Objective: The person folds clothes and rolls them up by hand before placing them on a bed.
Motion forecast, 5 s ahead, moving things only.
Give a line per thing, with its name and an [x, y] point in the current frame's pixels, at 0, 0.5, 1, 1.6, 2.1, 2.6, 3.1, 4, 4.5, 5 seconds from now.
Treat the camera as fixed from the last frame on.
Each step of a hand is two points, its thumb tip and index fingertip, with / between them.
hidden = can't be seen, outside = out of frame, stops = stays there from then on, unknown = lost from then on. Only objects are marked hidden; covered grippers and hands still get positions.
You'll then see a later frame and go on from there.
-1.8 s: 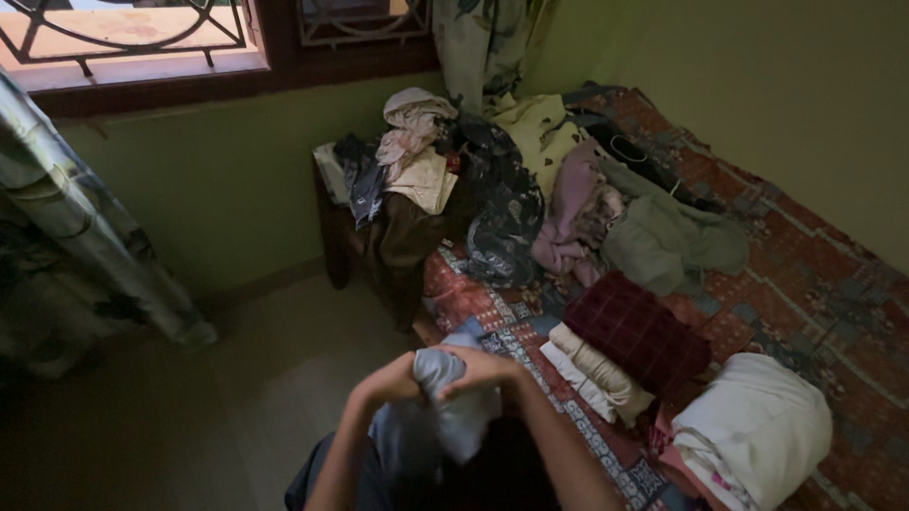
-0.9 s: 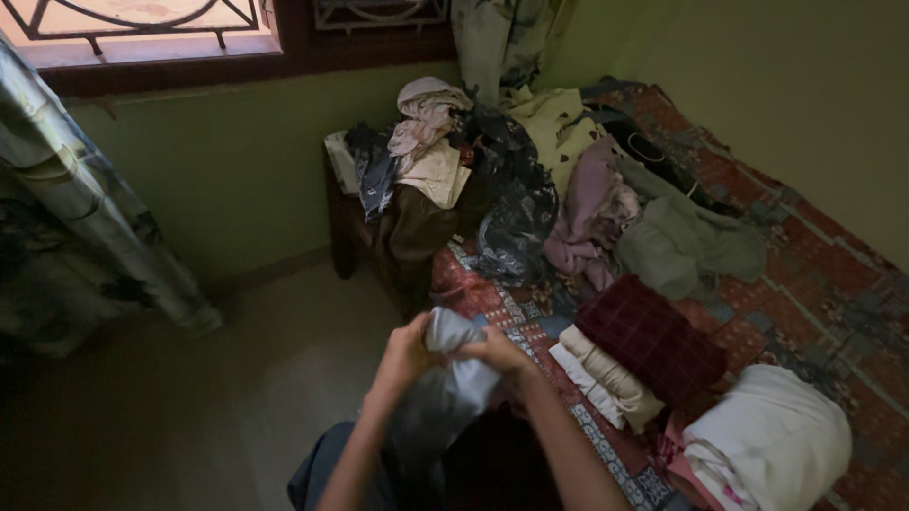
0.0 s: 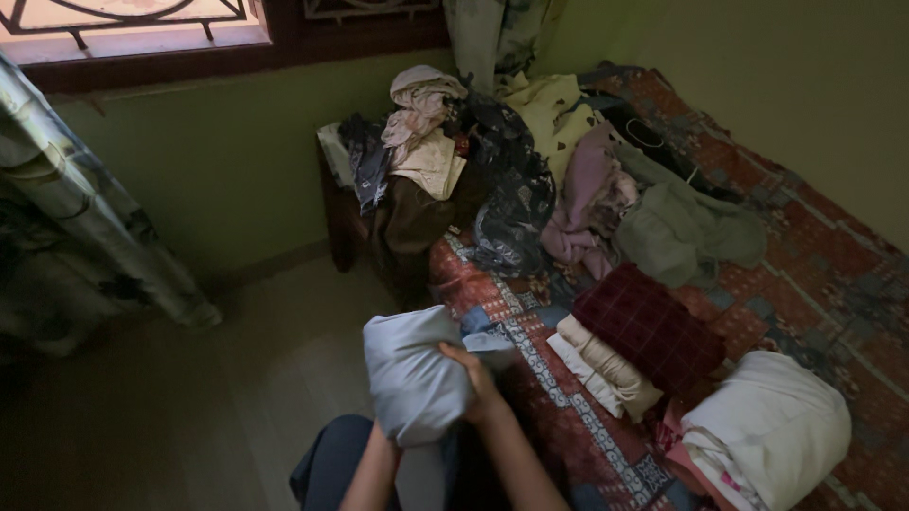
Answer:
light blue garment: [415, 372] [411, 372] [442, 368] [462, 373] [408, 387] [449, 366] [474, 373] [430, 393] [457, 391] [479, 411]
left hand: [391, 342]/[420, 338] [376, 342]/[405, 333] [422, 327]/[428, 337] [403, 342]/[422, 332] [378, 366]/[411, 358] [404, 339]/[429, 349] [411, 323]/[426, 327] [427, 346]/[459, 349] [441, 352]/[469, 354] [455, 357]/[481, 358]
right hand: [446, 345]/[427, 348] [446, 348]/[467, 325] [467, 354]/[465, 346] [477, 359]/[454, 354] [460, 356]/[453, 346] [490, 334]/[481, 329] [478, 380]/[457, 382] [431, 392]/[462, 337] [432, 396]/[455, 352] [523, 409]/[532, 372]

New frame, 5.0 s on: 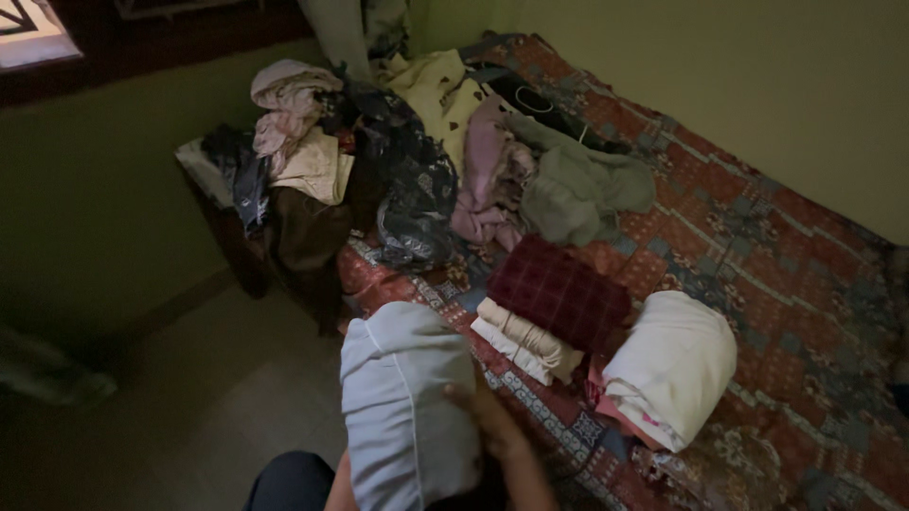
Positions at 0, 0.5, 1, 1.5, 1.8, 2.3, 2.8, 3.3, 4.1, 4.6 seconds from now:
light blue garment: [408, 405] [419, 348] [425, 263] [433, 261] [448, 263] [434, 264] [430, 253] [443, 251] stops
dark blue patterned cloth: [412, 182] [412, 182] [412, 182] [393, 148] [395, 156] [395, 156] [395, 156] [381, 174] [320, 292] [306, 361]
left hand: [376, 356]/[405, 349] [386, 304]/[392, 294] [419, 250]/[410, 217] [362, 194]/[351, 188] [448, 218]/[446, 191] [461, 246]/[463, 225] [431, 229]/[428, 208] [341, 233]/[344, 226] [251, 331]/[251, 318] [289, 397]/[273, 378]
right hand: [445, 392]/[453, 351] [455, 371]/[447, 353] [445, 286]/[452, 259] [466, 262]/[452, 268] [471, 257]/[455, 263] [463, 250]/[471, 235] [448, 242]/[464, 226] [375, 256]/[362, 263] [346, 323]/[339, 301] [351, 327]/[332, 335]

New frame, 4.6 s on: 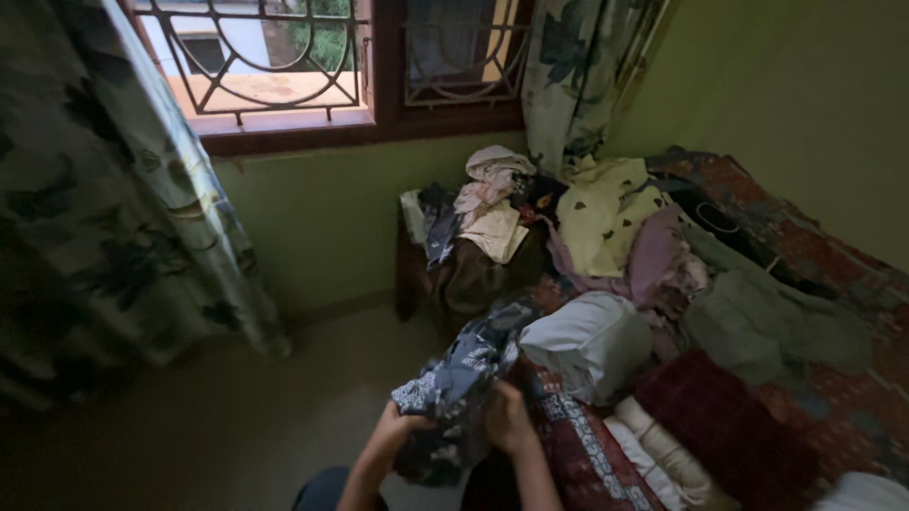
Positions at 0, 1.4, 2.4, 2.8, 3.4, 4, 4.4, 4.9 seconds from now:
left hand: [428, 421]/[417, 400] [440, 391]/[422, 348] [453, 349]/[456, 332] [404, 342]/[407, 332] [468, 344]/[468, 334] [428, 338]/[434, 328] [472, 351]/[473, 328] [413, 347]/[419, 324]
right hand: [497, 381]/[478, 381] [462, 359]/[459, 347] [477, 362]/[472, 347] [517, 344]/[515, 333] [452, 376]/[459, 344] [495, 344]/[507, 332] [469, 359]/[472, 340] [516, 337]/[507, 327]

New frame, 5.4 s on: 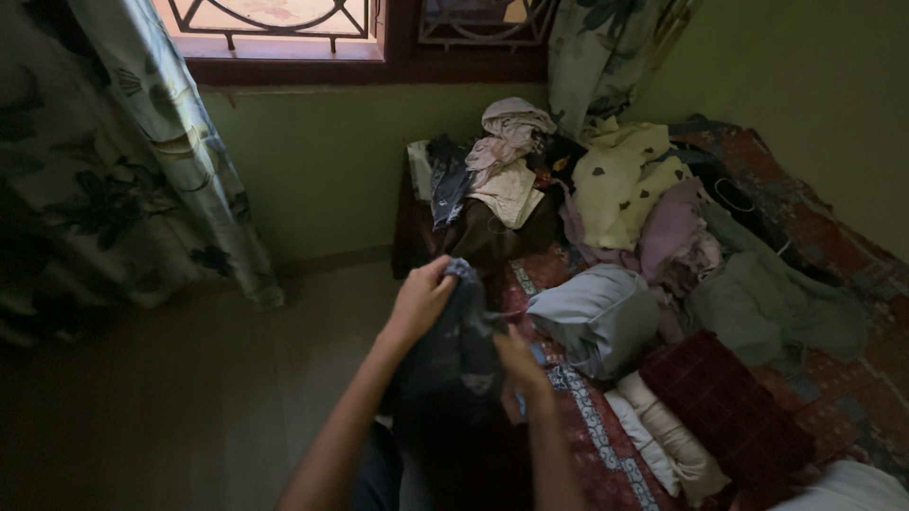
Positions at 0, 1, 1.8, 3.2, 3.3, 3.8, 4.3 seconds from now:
dark blue patterned cloth: [449, 362] [462, 377] [470, 372] [446, 354] [448, 353] [447, 315] [456, 333]
left hand: [452, 273]/[452, 272] [440, 371]/[446, 330] [439, 336]/[436, 314] [423, 313]/[419, 313] [428, 308]/[423, 307] [435, 294]/[434, 268] [440, 314]/[451, 293]
right hand: [493, 333]/[488, 321] [525, 311]/[497, 296] [511, 322]/[484, 325] [475, 315]/[466, 303] [481, 318]/[473, 301] [455, 301]/[471, 263] [475, 303]/[479, 278]

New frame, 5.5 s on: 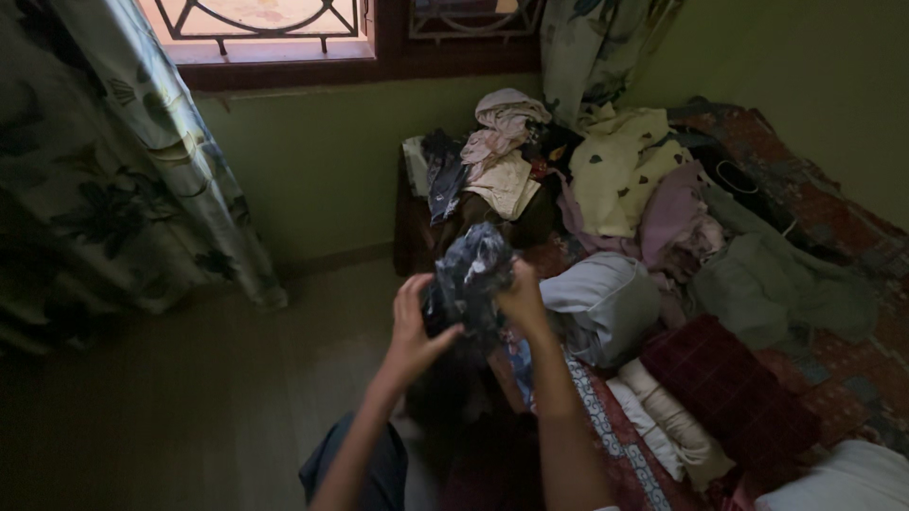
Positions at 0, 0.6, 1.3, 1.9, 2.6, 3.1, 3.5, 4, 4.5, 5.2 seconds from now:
dark blue patterned cloth: [466, 291] [459, 332] [472, 373] [439, 354] [425, 348] [421, 353] [451, 349] [468, 353] [447, 365] [562, 351]
left hand: [461, 332]/[437, 280] [400, 307]/[406, 299] [431, 318]/[438, 325] [451, 306]/[427, 338] [401, 330]/[431, 326] [393, 331]/[434, 326] [426, 335]/[433, 324] [401, 330]/[427, 330] [398, 341]/[431, 328] [499, 324]/[527, 325]
right hand: [485, 284]/[485, 262] [508, 302]/[503, 283] [470, 327]/[482, 287] [451, 358]/[442, 342] [450, 331]/[431, 332] [452, 345]/[476, 322] [447, 360]/[470, 343] [496, 348]/[476, 344] [495, 356]/[498, 350] [613, 369]/[629, 342]

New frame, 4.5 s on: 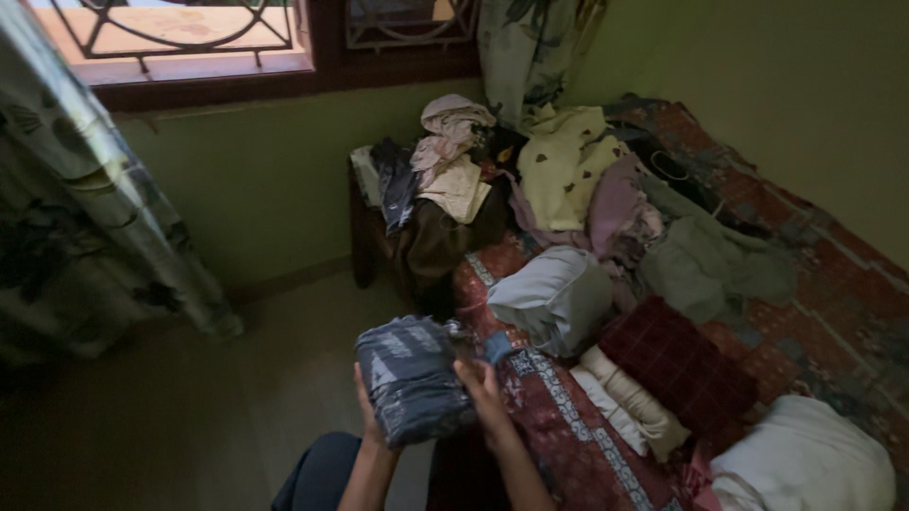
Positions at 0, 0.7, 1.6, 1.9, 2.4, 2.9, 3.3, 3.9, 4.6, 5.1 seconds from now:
dark blue patterned cloth: [415, 380] [526, 348] [686, 367] [677, 373] [680, 389] [680, 338] [695, 334] stops
cream cloth: [456, 189] [456, 189] [456, 189] [456, 189] [456, 189] [456, 189] [456, 189] [456, 189] [415, 272] [425, 311]
left hand: [362, 363]/[395, 345] [462, 331]/[490, 328] [726, 353]/[722, 329] [717, 348]/[711, 337] [726, 346]/[730, 330] [630, 323]/[627, 293] [492, 316]/[481, 284] [423, 335]/[411, 306] [421, 349]/[413, 304] [425, 372]/[419, 350]
right hand: [462, 364]/[465, 357] [574, 359]/[586, 331] [712, 390]/[731, 389] [735, 359]/[743, 350] [720, 370]/[726, 370] [666, 335]/[686, 317] [515, 317]/[523, 295] [454, 222]/[460, 194] [433, 339]/[443, 321] [430, 386]/[438, 349]

